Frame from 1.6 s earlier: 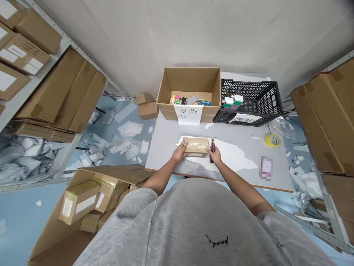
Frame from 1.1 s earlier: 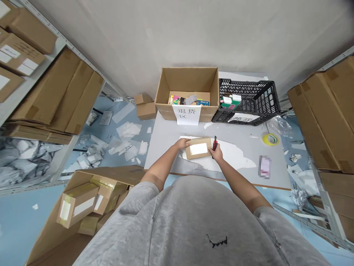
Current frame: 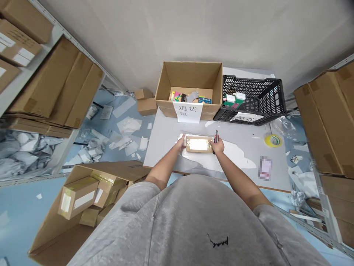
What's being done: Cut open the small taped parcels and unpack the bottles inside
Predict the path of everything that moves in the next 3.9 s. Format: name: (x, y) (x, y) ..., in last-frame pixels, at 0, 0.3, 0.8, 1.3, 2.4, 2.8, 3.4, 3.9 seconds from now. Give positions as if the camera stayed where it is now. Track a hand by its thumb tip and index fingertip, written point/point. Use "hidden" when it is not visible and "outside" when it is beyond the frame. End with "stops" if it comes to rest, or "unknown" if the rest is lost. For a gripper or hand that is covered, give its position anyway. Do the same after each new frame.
red and black utility knife: (216, 139) (214, 136) (197, 144) (196, 142) (215, 146) (221, 148) (216, 147) (216, 147)
left hand: (188, 136)/(187, 140) (194, 147)/(185, 138) (193, 144)/(188, 143) (193, 144)/(188, 143) (192, 144)/(187, 143) (192, 145)/(185, 140) (205, 143)/(206, 136) (208, 145)/(210, 137)
right hand: (209, 141)/(214, 141) (211, 139)/(213, 138) (195, 145)/(196, 143) (194, 143)/(195, 143) (220, 150)/(217, 148) (222, 149)/(222, 149) (209, 146)/(214, 146) (209, 146)/(213, 146)

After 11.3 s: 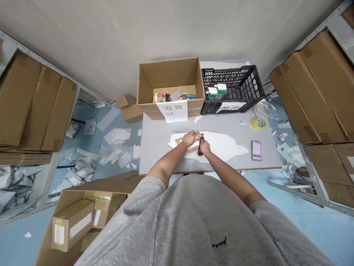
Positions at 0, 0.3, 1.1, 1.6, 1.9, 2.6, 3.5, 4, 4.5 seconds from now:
red and black utility knife: (201, 145) (209, 144) (206, 136) (209, 144) (210, 146) (209, 146) (212, 150) (205, 139) (207, 143)
left hand: (200, 139)/(198, 133) (201, 142)/(200, 132) (201, 149)/(197, 141) (201, 144)/(198, 142) (202, 144)/(200, 142) (202, 142)/(199, 141) (200, 146)/(199, 135) (200, 139)/(188, 128) (185, 134)/(174, 136)
right hand: (202, 139)/(200, 143) (208, 139)/(207, 142) (199, 137)/(204, 136) (208, 145)/(207, 140) (207, 145)/(206, 140) (207, 145)/(206, 140) (211, 148)/(210, 144) (203, 142)/(206, 136) (198, 149)/(207, 140)

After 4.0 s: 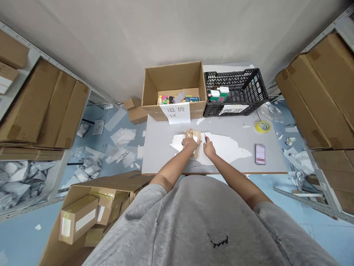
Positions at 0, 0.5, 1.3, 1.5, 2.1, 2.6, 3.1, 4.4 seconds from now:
left hand: (201, 141)/(189, 130) (187, 135)/(176, 138) (197, 143)/(194, 136) (198, 143)/(194, 136) (201, 142)/(204, 134) (200, 140)/(203, 135) (201, 140)/(204, 136) (201, 151)/(203, 143)
right hand: (205, 143)/(208, 138) (199, 150)/(209, 142) (203, 145)/(209, 136) (203, 144)/(209, 135) (210, 141)/(209, 141) (205, 142)/(204, 143) (205, 143)/(204, 144) (202, 141)/(208, 140)

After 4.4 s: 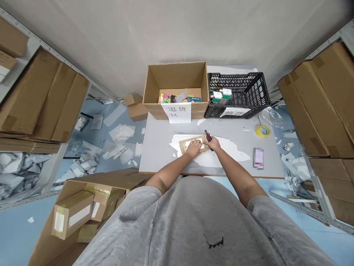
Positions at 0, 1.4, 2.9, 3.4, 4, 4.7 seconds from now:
red and black utility knife: (209, 137) (211, 150) (215, 148) stops
left hand: (200, 152)/(203, 145) (204, 148)/(203, 145) (184, 148)/(185, 143) (185, 151)/(184, 141) (181, 147)/(179, 136) (179, 146)/(185, 138)
right hand: (202, 142)/(207, 141) (211, 151)/(210, 146) (201, 151)/(199, 145) (196, 155)/(198, 155) (199, 152)/(199, 139) (208, 144)/(212, 136)

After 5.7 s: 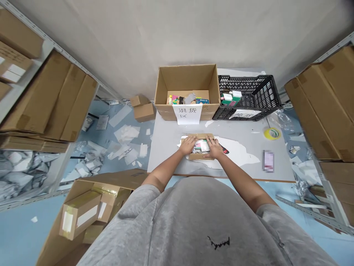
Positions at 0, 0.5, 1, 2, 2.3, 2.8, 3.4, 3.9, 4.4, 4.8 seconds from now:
green and white product box: (200, 146) (200, 146) (202, 145) (204, 145) (206, 145) (207, 145) (200, 139) (197, 137) (203, 133) (207, 141)
left hand: (194, 146)/(199, 140) (199, 150)/(200, 146) (197, 149)/(198, 147) (198, 148)/(202, 141) (203, 150)/(203, 142) (204, 152)/(206, 144) (199, 147)/(196, 136) (199, 143)/(193, 132) (203, 134)/(197, 129) (207, 136)/(202, 129)
right hand: (204, 157)/(206, 138) (203, 156)/(207, 139) (203, 157)/(207, 137) (204, 157)/(208, 155) (204, 156)/(206, 147) (204, 155)/(212, 136) (205, 156)/(207, 140) (210, 146)/(208, 136) (201, 141)/(209, 128) (208, 141)/(207, 132)

